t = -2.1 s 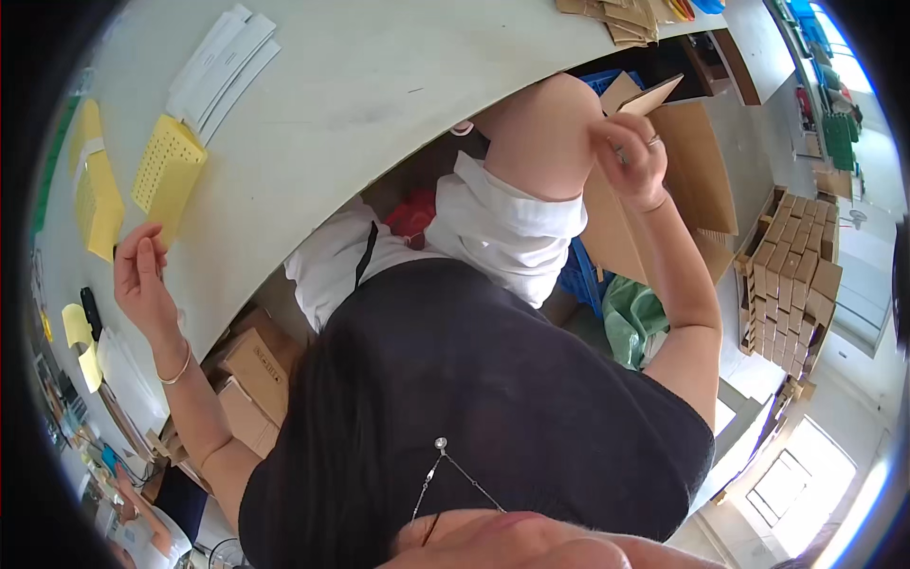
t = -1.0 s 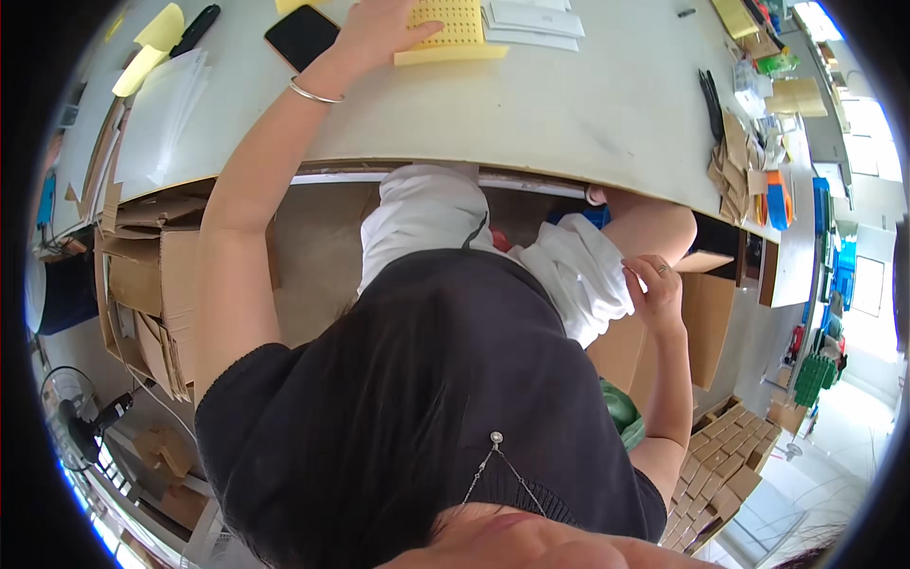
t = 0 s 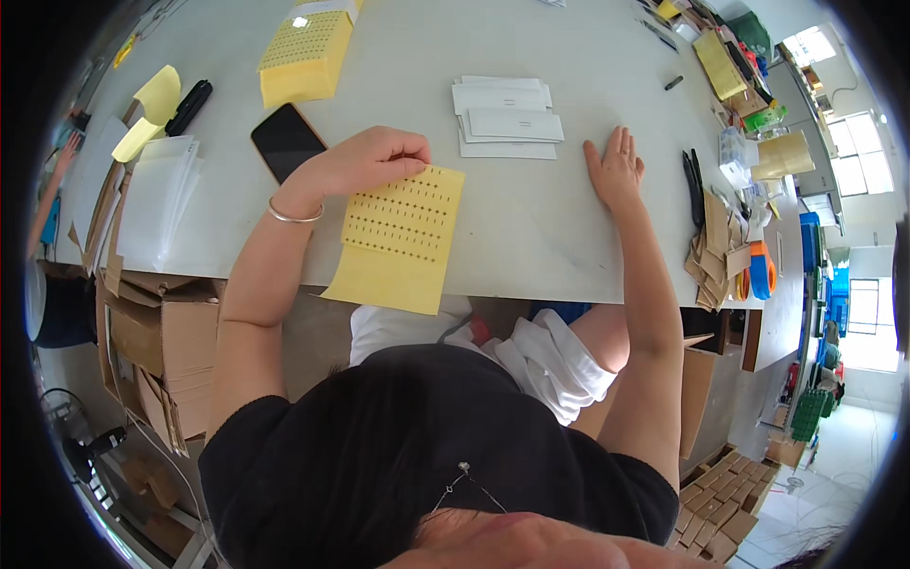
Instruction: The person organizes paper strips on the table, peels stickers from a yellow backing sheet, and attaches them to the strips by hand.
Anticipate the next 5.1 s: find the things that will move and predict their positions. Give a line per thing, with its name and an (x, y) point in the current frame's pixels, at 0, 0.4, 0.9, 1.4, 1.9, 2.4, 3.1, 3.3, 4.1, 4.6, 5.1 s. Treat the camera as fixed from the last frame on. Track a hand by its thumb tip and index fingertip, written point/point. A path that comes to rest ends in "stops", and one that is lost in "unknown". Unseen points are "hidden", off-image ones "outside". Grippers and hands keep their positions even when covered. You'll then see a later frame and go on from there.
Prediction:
yellow sticker sheet: (398, 239) (399, 249) (408, 269) (407, 273) (436, 262) (466, 282) (481, 289) (474, 294) (506, 275) stops
white paper strip: hidden hidden hidden hidden hidden hidden (498, 154) (498, 154) (596, 149) (591, 160) (591, 160)
left hand: (421, 168)/(414, 172) (427, 168)/(418, 174) (439, 190)/(428, 195) (440, 199)/(427, 203) (452, 191)/(444, 195) (488, 203)/(477, 203) (497, 215)/(489, 216) (487, 218)/(480, 217) (509, 210)/(500, 210) (505, 204)/(497, 207) (503, 203)/(494, 206)
right hand: (594, 146)/(624, 131) (534, 236)/(524, 184) (547, 228)/(542, 187) (518, 150)/(514, 104) (482, 150)/(498, 108) (511, 208)/(512, 199) (522, 163)/(523, 156) (512, 159)/(514, 127) (598, 167)/(602, 144) (532, 212)/(526, 197) (524, 204)/(521, 194)

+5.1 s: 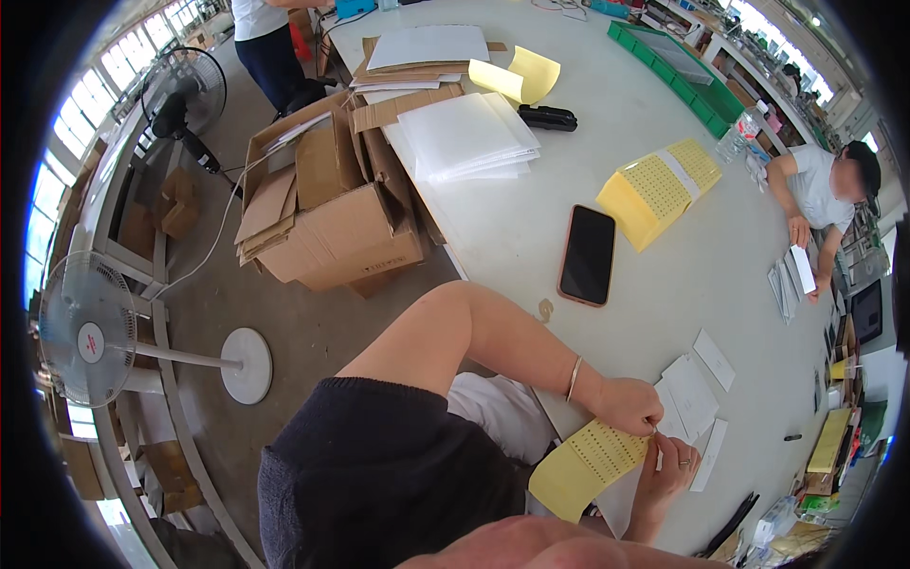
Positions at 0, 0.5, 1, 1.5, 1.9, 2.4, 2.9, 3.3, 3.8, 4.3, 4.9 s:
white paper strip: hidden hidden (682, 390) (688, 385) (714, 426) (712, 453) (712, 453) (712, 453) hidden hidden hidden
white paper strip: hidden hidden (679, 418) (679, 418) (679, 418) (679, 418) (679, 418) (670, 420) (713, 449) (709, 454) hidden
right hand: (654, 445)/(661, 438) (659, 453)/(663, 451) (694, 420)/(695, 418) (686, 408)/(707, 388) (696, 445)/(717, 434) (641, 443)/(648, 439) (668, 426)/(673, 424) (659, 445)/(681, 423) (699, 465)/(716, 453) (648, 446)/(656, 435) (710, 411)/(709, 411)

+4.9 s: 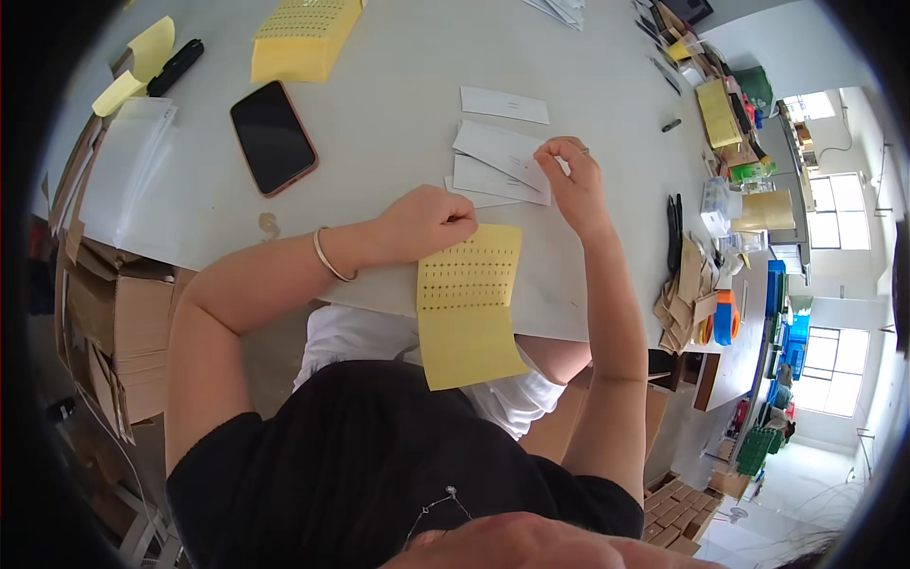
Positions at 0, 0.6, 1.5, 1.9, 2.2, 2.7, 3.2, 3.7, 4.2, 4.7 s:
white paper strip: (502, 154) (499, 154) (579, 191) (579, 191) (579, 191) (579, 191) hidden hidden hidden hidden
white paper strip: hidden hidden (501, 150) (501, 150) (500, 152) (590, 149) (591, 183) stops
white paper strip: hidden hidden (496, 184) (496, 184) (496, 184) (496, 184) (496, 184) (496, 184) (500, 192) (569, 171)
right hand: (542, 156)/(542, 156) (510, 175)/(515, 140) (496, 216)/(501, 212) (519, 159)/(526, 138) (517, 177)/(522, 146) (588, 173)/(610, 164) (490, 236)/(490, 225) (523, 178)/(524, 175) (517, 216)/(523, 185) (524, 223)/(528, 205)

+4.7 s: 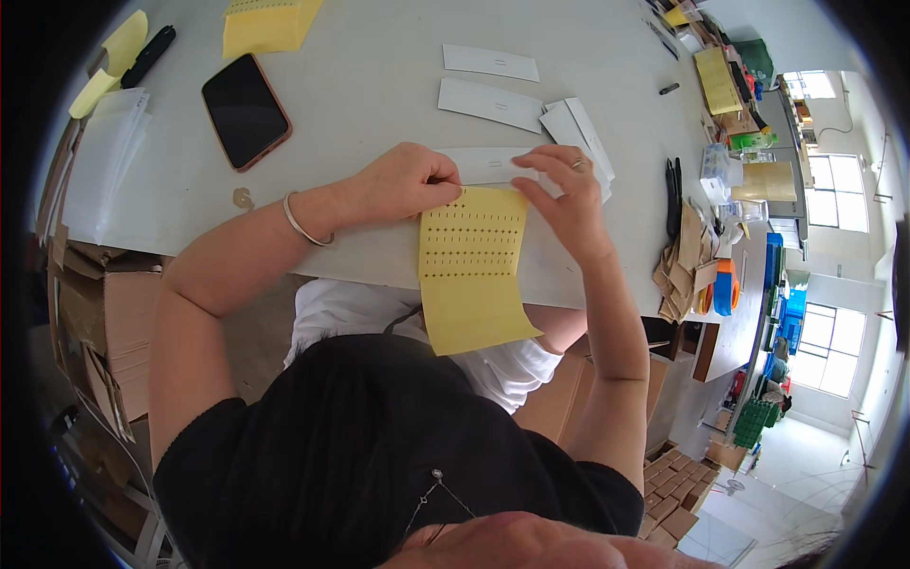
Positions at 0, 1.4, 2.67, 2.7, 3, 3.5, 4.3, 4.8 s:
yellow sticker sheet: (473, 270) (466, 279) (483, 266) (483, 266) (481, 268) (485, 265) stops
white paper strip: (488, 165) (516, 162) hidden hidden hidden hidden hidden hidden
white paper strip: (491, 104) (491, 104) (489, 94) (490, 95) (479, 109) (567, 123) stops
left hand: (455, 192)/(447, 200) (464, 205)/(446, 209) (463, 190)/(450, 202) (464, 191)/(451, 203) (463, 192)/(447, 202) (460, 180)/(450, 195) (459, 170)/(450, 187) (460, 180)/(449, 196)
right hand: (519, 183)/(524, 163) (534, 188)/(547, 149) (505, 108)/(507, 87) (507, 109)/(509, 83) (498, 134)/(504, 100) (485, 179)/(486, 167) (482, 174)/(486, 170) (488, 129)/(501, 101)

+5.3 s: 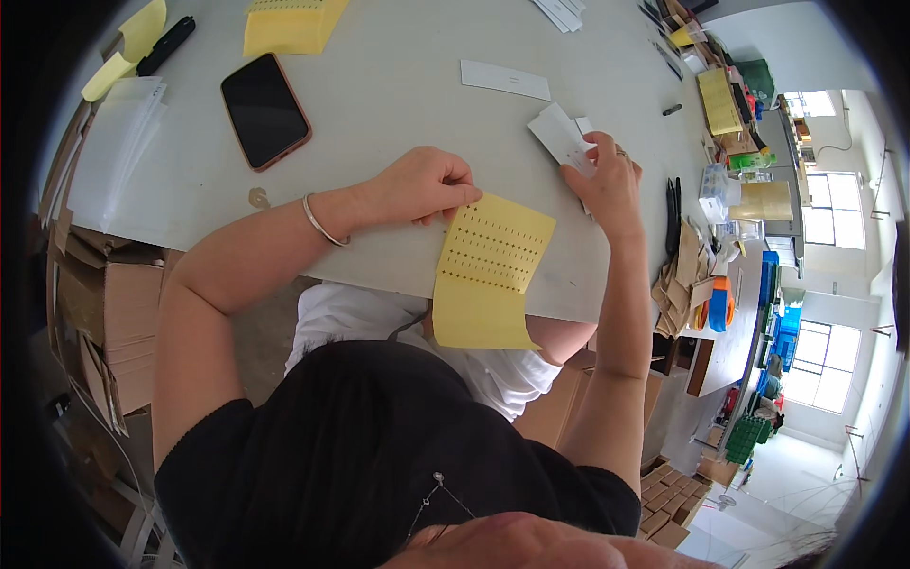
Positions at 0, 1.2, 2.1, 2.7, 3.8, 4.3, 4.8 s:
yellow sticker sheet: (491, 272) (490, 267) (487, 271) (480, 272) (474, 277) (478, 255) (471, 266)
white paper strip: (564, 144) (602, 167) stops
white paper strip: (505, 80) (505, 80) (561, 113) (570, 133) (607, 140) stops
left hand: (474, 194)/(459, 208) (470, 190)/(459, 206) (468, 194)/(455, 208) (459, 195)/(446, 209) (464, 202)/(450, 214) (457, 204)/(441, 217) (455, 193)/(444, 205)
right hand: (568, 171)/(587, 141) (511, 78)/(509, 74) (566, 136)/(572, 102) (558, 179)/(582, 141) unknown

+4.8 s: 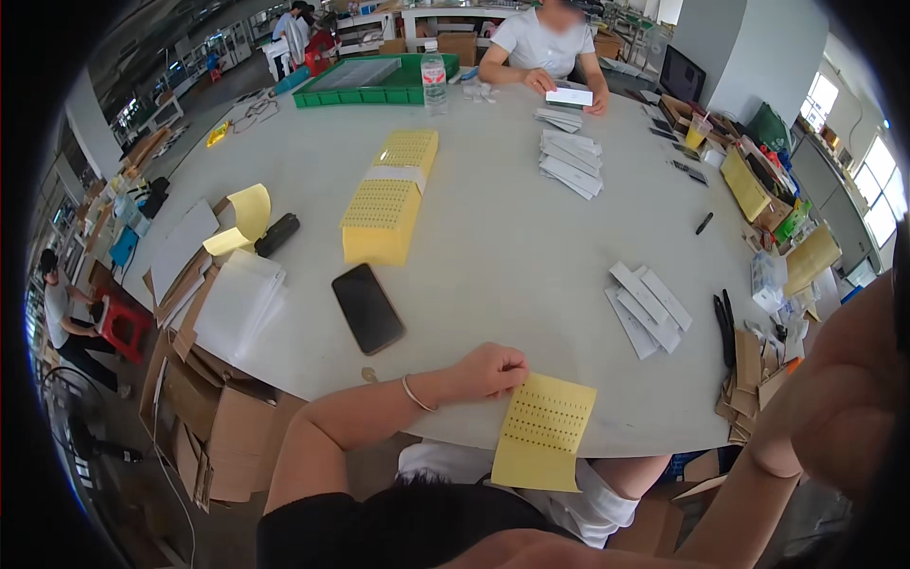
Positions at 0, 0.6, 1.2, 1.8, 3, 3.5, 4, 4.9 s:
yellow sticker sheet: (543, 431) (536, 440) (557, 437) (559, 396) (561, 460) (562, 433) (556, 425) (556, 421)
pile of white paper strips: (570, 162) (570, 162) (570, 162) (582, 182) (543, 278) (540, 289) stops
left hand: (526, 376)/(519, 386) (514, 385)/(508, 394) (532, 389)/(530, 392) (525, 383)/(520, 387) (546, 413)/(542, 409) (534, 392)/(528, 396) (530, 371)/(528, 387) (528, 368)/(527, 386)

